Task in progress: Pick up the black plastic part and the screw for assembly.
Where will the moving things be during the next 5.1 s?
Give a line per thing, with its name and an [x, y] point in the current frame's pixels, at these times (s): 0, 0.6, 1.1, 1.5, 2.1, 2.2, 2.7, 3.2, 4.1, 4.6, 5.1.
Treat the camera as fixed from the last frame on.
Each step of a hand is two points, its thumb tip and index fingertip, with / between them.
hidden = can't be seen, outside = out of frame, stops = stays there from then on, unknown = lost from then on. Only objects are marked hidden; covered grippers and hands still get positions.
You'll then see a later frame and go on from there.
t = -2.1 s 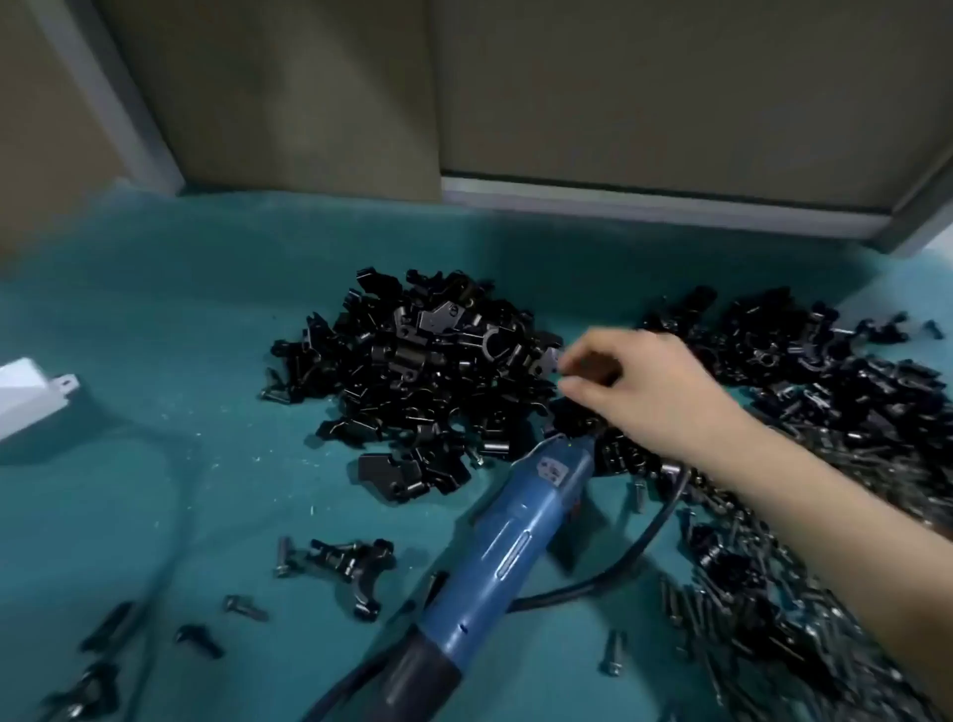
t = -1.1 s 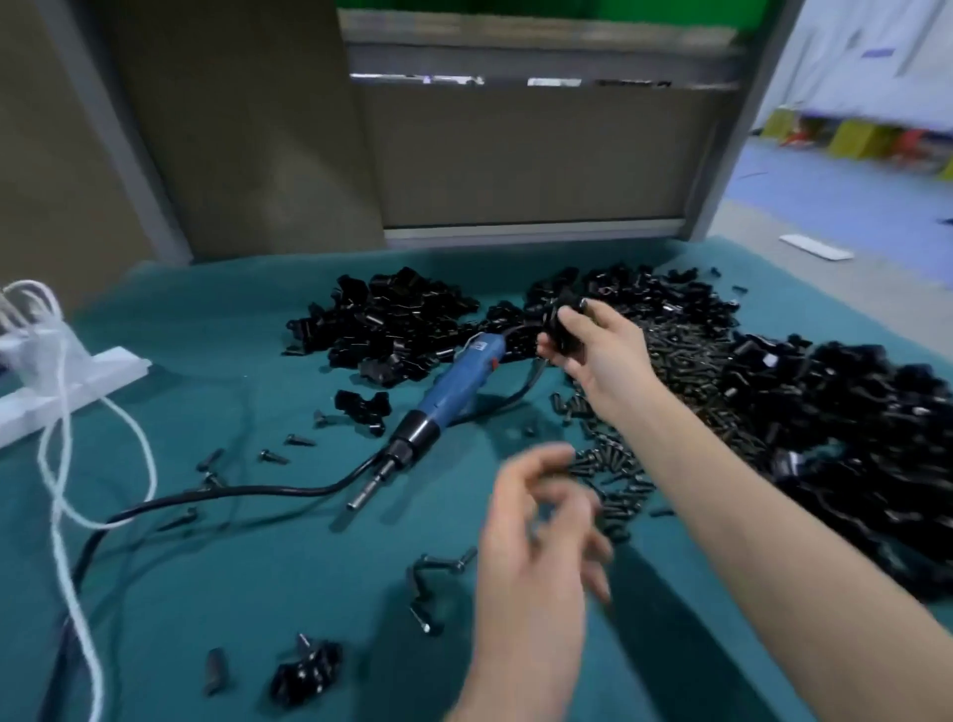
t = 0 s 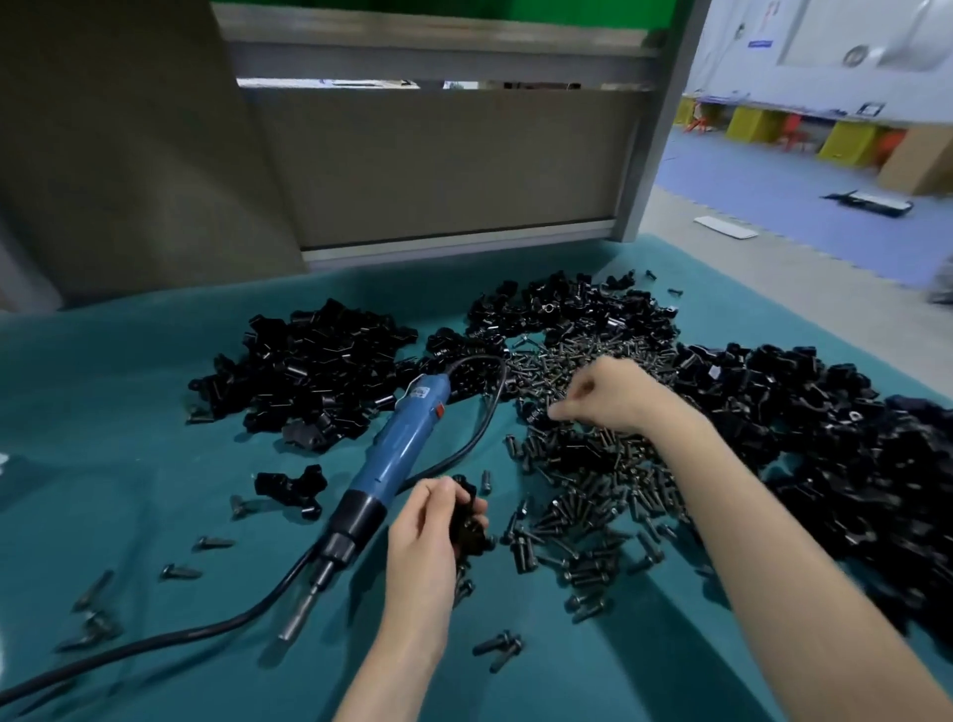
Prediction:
black plastic bracket body: [466, 518] [465, 500] [478, 503] [474, 501] [457, 500] [459, 501] [460, 508] [461, 504] [466, 508] [466, 503] [461, 502]
black curved clamp cap: hidden [534, 448] [528, 442] [519, 421] [472, 470] [474, 473] [470, 493] [471, 487] [481, 491] stops
dark metal screw: hidden hidden hidden hidden hidden hidden hidden hidden hidden [506, 417] [479, 474]
left hand: [450, 481]/[473, 509] [488, 495]/[476, 461] [506, 498]/[500, 471] [494, 493]/[489, 474] [491, 493]/[485, 459] [492, 494]/[483, 460] [475, 515]/[465, 472] stops
right hand: [545, 419]/[566, 415] [525, 440]/[528, 421] [523, 441]/[535, 434] [515, 420]/[523, 409] [495, 482]/[494, 475] [497, 485]/[490, 470] [483, 507]/[476, 477] [485, 506]/[484, 477] [505, 504]/[496, 478] [515, 422]/[513, 414] [464, 458]/[462, 451]

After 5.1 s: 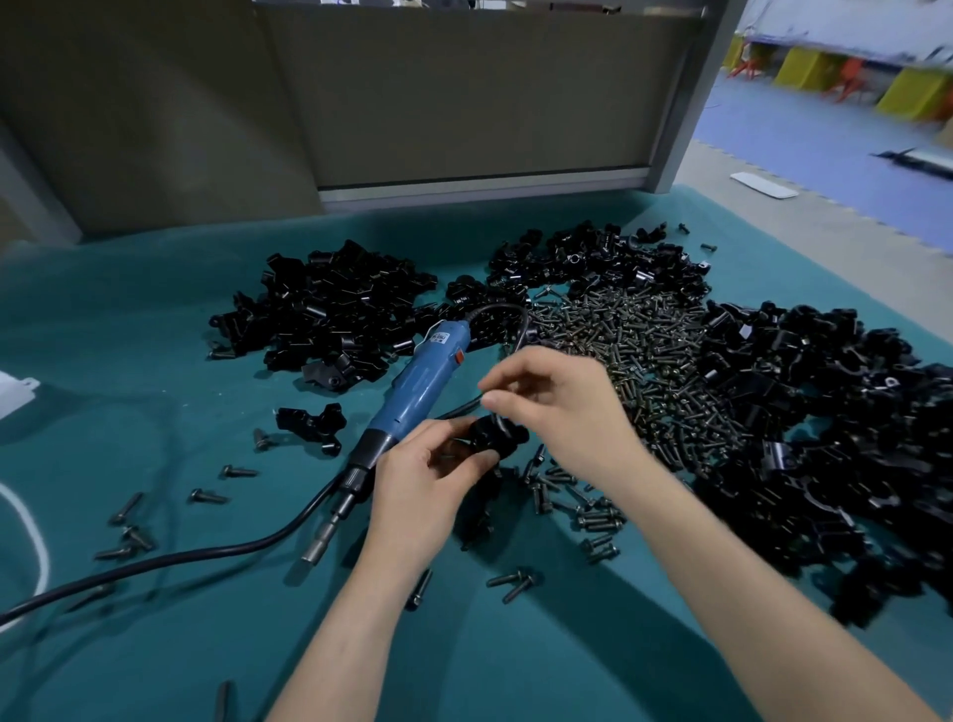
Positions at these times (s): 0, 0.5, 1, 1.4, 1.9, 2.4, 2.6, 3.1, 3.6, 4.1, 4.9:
black plastic bracket body: [479, 444] [477, 448] [470, 450] [472, 449] [477, 437] [511, 494] [515, 495] [505, 444] [502, 438] [493, 435] [495, 444]
black curved clamp cap: [502, 432] [502, 432] [495, 434] [500, 435] [481, 422] [544, 395] [551, 391] [523, 405] [517, 404] [499, 421] [508, 431]
dark metal screw: [499, 417] [473, 435] [470, 438] [470, 438] [465, 419] [525, 378] [534, 372] [508, 394] [502, 395] [492, 404] [485, 428]
left hand: [495, 453]/[490, 418] [489, 453]/[492, 417] [485, 457]/[493, 417] [486, 457]/[490, 413] [483, 424]/[479, 402] [536, 503]/[513, 446] [549, 513]/[520, 453] [524, 455]/[490, 470] [518, 458]/[479, 460] [495, 436]/[483, 442] [498, 446]/[492, 425]
right hand: [484, 401]/[483, 393] [475, 422]/[482, 418] [483, 432]/[475, 429] [481, 446]/[478, 434] [487, 432]/[474, 410] [545, 392]/[533, 372] [556, 384]/[540, 364] [522, 397]/[511, 380] [517, 404]/[507, 384] [507, 419]/[499, 396] [503, 446]/[493, 419]

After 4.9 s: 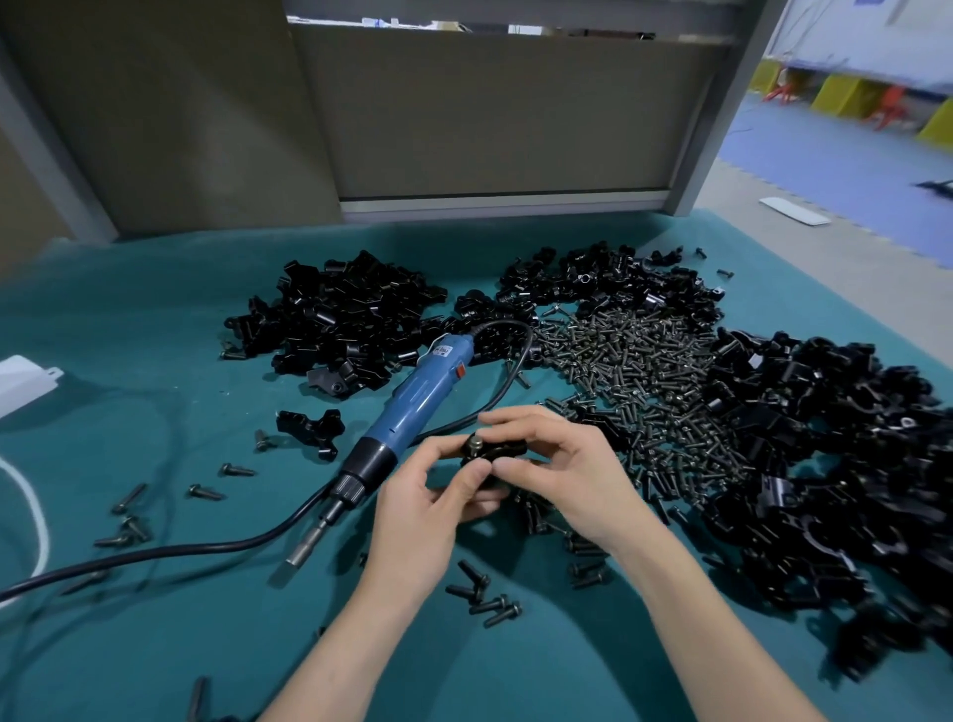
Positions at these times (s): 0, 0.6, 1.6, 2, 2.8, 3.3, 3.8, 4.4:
black plastic bracket body: [484, 460] [488, 462] [497, 473] [501, 474] [501, 473] [500, 474] [500, 473] [509, 480]
black curved clamp cap: [497, 448] [496, 450] [510, 463] [509, 469] [512, 464] [511, 464] [510, 463] [519, 471]
dark metal screw: [475, 444] [475, 449] [522, 427] [494, 455] [496, 457] [493, 457] [493, 457] [506, 464]
dark metal screw: hidden hidden hidden hidden hidden [546, 345] [520, 440] hidden
left hand: [486, 462]/[483, 441] [489, 475]/[487, 434] [504, 481]/[506, 449] [506, 481]/[508, 449] [507, 483]/[507, 454] [507, 482]/[505, 456] [506, 480]/[505, 450] [518, 489]/[519, 457]
right hand: [492, 462]/[482, 436] [501, 470]/[495, 431] [535, 418]/[527, 407] [499, 446]/[494, 436] [584, 353]/[578, 350] [552, 355]/[543, 350] [522, 433]/[512, 426] [521, 443]/[511, 458]

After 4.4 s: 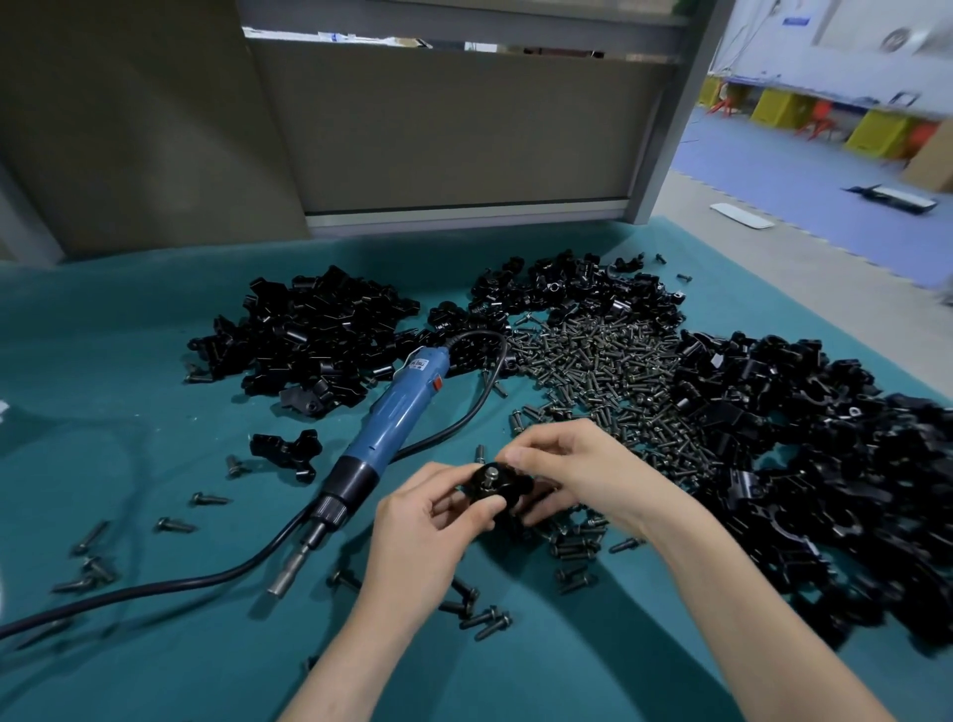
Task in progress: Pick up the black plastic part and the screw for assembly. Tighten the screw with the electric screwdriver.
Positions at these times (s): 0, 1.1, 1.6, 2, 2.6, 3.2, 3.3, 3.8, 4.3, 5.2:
blue electric screwdriver: [372, 445] [372, 445] [372, 445] [372, 445] [372, 445] [375, 446] [375, 440] [496, 343] [514, 392] [511, 395]
black plastic bracket body: [494, 491] [441, 501] [438, 498] [432, 490] [422, 483] [443, 498] [444, 499] [394, 484] [359, 501] [360, 505]
black curved clamp cap: [503, 481] [454, 485] [452, 483] [455, 477] [434, 469] [452, 488] [451, 490] [403, 475] [369, 493] [370, 495]
dark metal screw: [490, 475] [464, 472] [455, 467] [441, 456] [422, 450] [452, 468] [443, 466] [398, 456] [371, 471] [372, 473]
left hand: [503, 499]/[503, 467] [489, 487]/[471, 460] [485, 489]/[471, 468] [479, 472]/[476, 467] [474, 459]/[454, 467] [482, 490]/[461, 493] [482, 499]/[464, 496] [437, 477]/[427, 476] [400, 498]/[389, 495] [398, 507]/[388, 509]
right hand: [504, 454]/[494, 468] [469, 469]/[467, 473] [470, 465]/[465, 478] [475, 465]/[471, 472] [460, 489]/[456, 464] [359, 401]/[408, 404] [363, 398]/[407, 398] [522, 273]/[511, 272] [555, 331]/[541, 337] [552, 335]/[541, 339]

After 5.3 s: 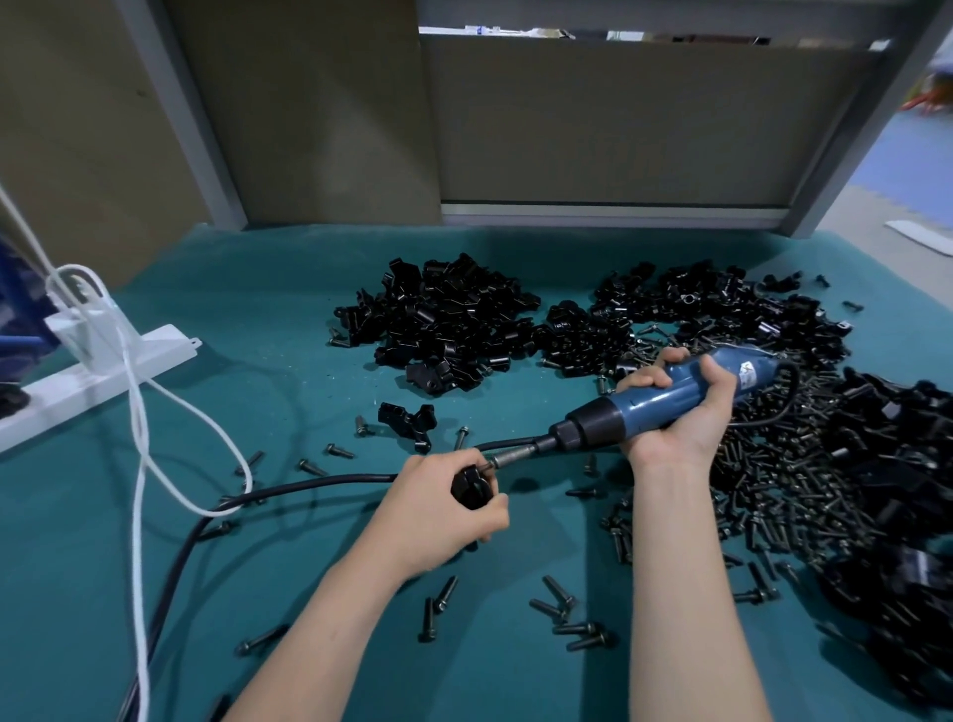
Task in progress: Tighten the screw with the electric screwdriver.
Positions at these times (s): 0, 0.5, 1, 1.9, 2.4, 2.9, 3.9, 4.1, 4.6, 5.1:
blue electric screwdriver: [640, 409] [642, 410] [639, 412] [633, 410] [628, 409] [637, 407] [675, 407] [670, 406] [673, 407] [675, 398]
black plastic bracket body: [469, 488] [467, 484] [471, 487] [471, 487] [472, 488] [480, 505] [470, 500] [472, 501] [469, 497] [465, 493]
black curved clamp cap: [479, 482] [476, 480] [482, 482] [481, 483] [482, 483] [491, 511] [486, 492] [488, 494] [486, 490] [480, 485]
dark metal screw: hidden hidden hidden hidden hidden [512, 508] [504, 488] [504, 491] [501, 494] [492, 487]
left hand: [503, 502]/[492, 503] [498, 500]/[486, 505] [506, 501]/[481, 499] [503, 497]/[474, 501] [507, 497]/[478, 501] [504, 484]/[498, 507] [508, 465]/[496, 494] [509, 470]/[494, 492] [503, 458]/[494, 491] [500, 454]/[500, 504]
right hand: [694, 352]/[678, 355] [695, 356]/[679, 356] [694, 356]/[678, 354] [685, 355]/[669, 355] [681, 355]/[667, 354] [696, 356]/[674, 350] [747, 359]/[717, 339] [742, 357]/[711, 341] [740, 357]/[712, 337] [731, 345]/[705, 323]

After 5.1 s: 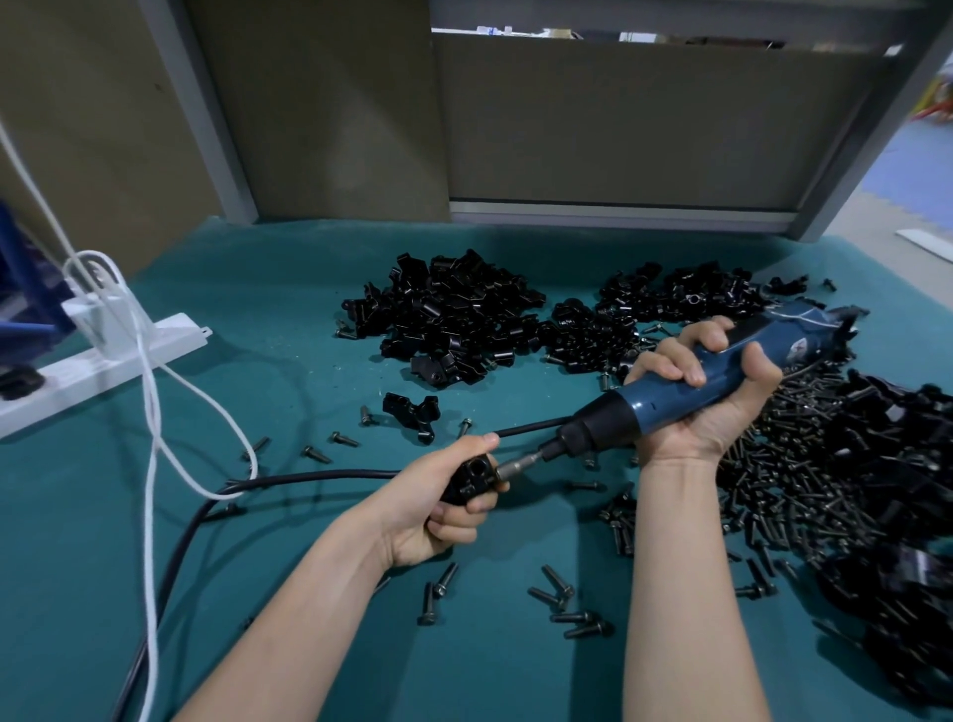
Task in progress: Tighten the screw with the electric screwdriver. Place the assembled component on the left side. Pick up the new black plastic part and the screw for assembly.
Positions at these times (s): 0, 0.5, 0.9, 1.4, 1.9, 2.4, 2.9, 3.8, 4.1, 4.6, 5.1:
blue electric screwdriver: [677, 390] [669, 391] [667, 391] [662, 394] [664, 403] [624, 414] [597, 430] [553, 417] stops
black plastic bracket body: [468, 481] [465, 479] [466, 480] [466, 477] [472, 485] [298, 371] [293, 390] [306, 416] stops
black curved clamp cap: [482, 473] [480, 471] [481, 473] [479, 470] [487, 479] [310, 373] [297, 385] [319, 408] stops
small black plastic clamp piece: hidden hidden hidden hidden hidden [275, 651] [277, 651] [280, 650] [364, 483] [389, 445] [425, 403]
black Y-shaped plastic bracket: [412, 412] [412, 412] [412, 412] [412, 412] [412, 412] [412, 412] [412, 412] [412, 412] [412, 412] [414, 404] [455, 424]
left hand: [503, 443]/[501, 493] [501, 442]/[501, 490] [499, 442]/[501, 490] [500, 438]/[504, 490] [503, 459]/[509, 496] [311, 360]/[304, 361] [303, 398]/[290, 371] outside/[307, 642] [355, 520]/[364, 495] [382, 435]/[400, 444] [452, 411]/[466, 363]
right hand: [734, 338]/[709, 318] [727, 343]/[703, 323] [725, 343]/[699, 322] [726, 351]/[701, 330] [720, 350]/[704, 327] [672, 348]/[647, 363] [618, 347]/[605, 372] [548, 352]/[599, 346] [553, 359]/[593, 346] [430, 430]/[414, 379] [447, 394]/[454, 413]

